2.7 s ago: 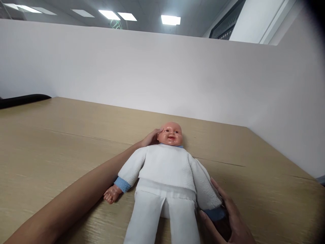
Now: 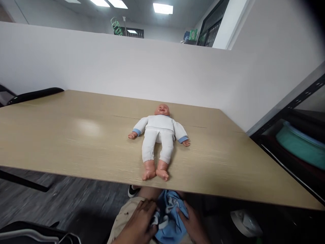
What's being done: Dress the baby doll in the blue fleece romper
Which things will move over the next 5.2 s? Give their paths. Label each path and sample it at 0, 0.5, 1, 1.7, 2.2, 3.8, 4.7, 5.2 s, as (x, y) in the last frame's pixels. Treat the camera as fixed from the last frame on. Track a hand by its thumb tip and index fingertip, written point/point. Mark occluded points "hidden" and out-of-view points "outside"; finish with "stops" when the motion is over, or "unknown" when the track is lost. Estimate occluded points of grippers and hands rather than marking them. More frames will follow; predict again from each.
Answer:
blue fleece romper: (170, 217) (174, 234) (174, 238) (173, 198) (162, 143) (164, 131) (161, 160) (161, 144)
left hand: (151, 229)/(159, 211) (161, 218)/(163, 207) (168, 217)/(173, 212) (167, 153)/(162, 157) (161, 124)/(158, 127) (150, 133)/(151, 134) (149, 161)/(153, 150) (154, 138)/(153, 137)
right hand: (178, 208)/(179, 202) (192, 217)/(191, 199) (184, 213)/(187, 216) (184, 172)/(187, 161) (171, 136)/(165, 123) (174, 133)/(160, 139) (165, 161)/(162, 155) (164, 139)/(165, 141)

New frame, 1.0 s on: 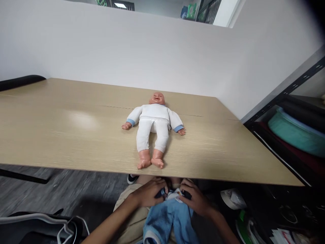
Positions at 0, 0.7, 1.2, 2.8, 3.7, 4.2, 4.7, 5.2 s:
blue fleece romper: (169, 217) (165, 186) (155, 132) (158, 119) (155, 149) (155, 134) (149, 152) (150, 153)
left hand: (164, 200)/(168, 195) (158, 142)/(154, 146) (154, 112)/(151, 115) (142, 122)/(144, 124) (144, 151)/(147, 140) (148, 128)/(147, 127) (140, 147)/(139, 149) (137, 152)/(138, 142)
right hand: (179, 195)/(181, 198) (177, 160)/(180, 149) (165, 125)/(159, 112) (167, 121)/(153, 129) (160, 151)/(156, 144) (158, 128)/(160, 130) (150, 146)/(148, 144) (152, 151)/(148, 143)

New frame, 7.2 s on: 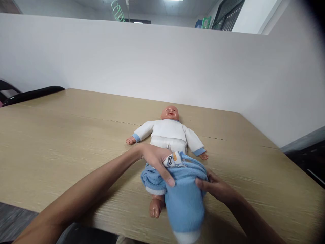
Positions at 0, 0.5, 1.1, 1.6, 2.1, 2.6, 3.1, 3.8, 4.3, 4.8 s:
blue fleece romper: (178, 185) (178, 182) (171, 173) (176, 198) (174, 197) (171, 183) (165, 177) (165, 170) (165, 170) (167, 156)
left hand: (175, 185)/(181, 185) (172, 182)/(178, 183) (170, 182)/(176, 175) (175, 195)/(180, 173) (173, 198)/(181, 172) (172, 188)/(173, 178) (151, 175)/(154, 163) (149, 156)/(156, 152) (151, 148)/(150, 150) (160, 130)/(157, 135)
right hand: (192, 188)/(180, 180) (201, 196)/(177, 180) (189, 169)/(183, 159) (186, 212)/(189, 206) (187, 207)/(185, 195) (188, 192)/(189, 183) (189, 165)/(187, 165) (184, 157)/(180, 155) (186, 154)/(184, 157) (185, 137)/(185, 142)

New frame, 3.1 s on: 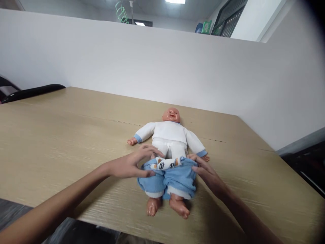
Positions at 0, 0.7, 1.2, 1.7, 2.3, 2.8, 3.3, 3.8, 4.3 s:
blue fleece romper: (168, 176) (167, 170) (168, 169) (169, 156) (168, 156) (167, 156) (165, 159) (167, 154) (165, 160)
left hand: (155, 174)/(157, 163) (152, 156)/(159, 153) (154, 148)/(152, 150) (163, 131)/(159, 136) (160, 131)/(159, 134) (155, 139)/(152, 139) (153, 139)/(152, 140) (151, 134)/(155, 135) (152, 136)/(153, 136)
right hand: (191, 166)/(188, 165) (185, 158)/(182, 156) (187, 155)/(186, 158) (187, 139)/(186, 143) (185, 138)/(184, 141) (188, 142)/(183, 141) (185, 154)/(182, 147) (191, 146)/(182, 142) (190, 144)/(187, 147)

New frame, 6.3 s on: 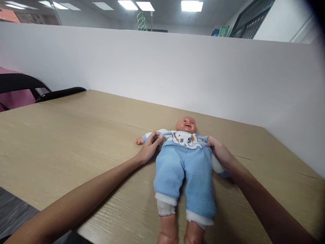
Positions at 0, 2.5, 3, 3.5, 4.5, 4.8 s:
left hand: (164, 135)/(162, 140) (168, 130)/(166, 131) unknown

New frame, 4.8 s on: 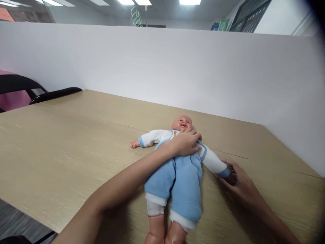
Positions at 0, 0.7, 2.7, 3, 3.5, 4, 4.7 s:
blue fleece romper: (176, 174) (175, 174) (174, 172) (174, 173) (177, 189) stops
left hand: (200, 147)/(199, 142) (205, 149)/(206, 146) (191, 138)/(194, 135) (196, 139)/(194, 136) (214, 191)/(210, 177) outside/(145, 199) (148, 243)/(145, 200)
right hand: (216, 175)/(220, 162) (200, 151)/(200, 141) (210, 159)/(208, 151) (222, 164)/(220, 161) (176, 243)/(175, 210) outside/(162, 199) outside/(187, 219)

